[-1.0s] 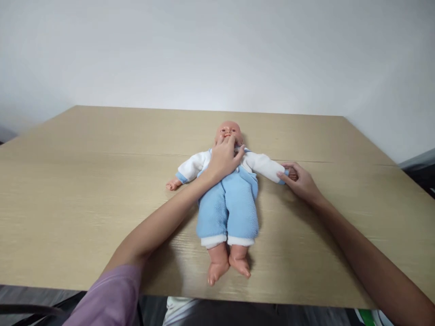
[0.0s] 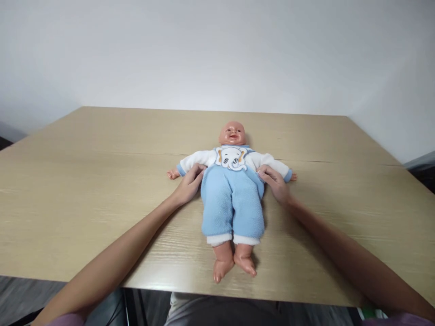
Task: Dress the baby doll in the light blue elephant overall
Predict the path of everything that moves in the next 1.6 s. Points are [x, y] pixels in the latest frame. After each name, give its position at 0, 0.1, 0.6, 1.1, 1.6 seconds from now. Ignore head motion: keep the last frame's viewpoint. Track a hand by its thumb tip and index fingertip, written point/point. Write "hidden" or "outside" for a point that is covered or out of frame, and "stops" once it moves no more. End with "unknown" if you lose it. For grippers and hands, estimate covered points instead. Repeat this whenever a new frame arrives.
left hand: [206, 168]/[207, 174] [208, 170]/[208, 173] [209, 170]/[206, 173] [209, 166]/[208, 170] [233, 156]/[232, 154]
right hand: [260, 171]/[262, 180] [263, 168]/[263, 176] [260, 164]/[260, 171] [258, 170]/[260, 174] [277, 180]/[285, 165]

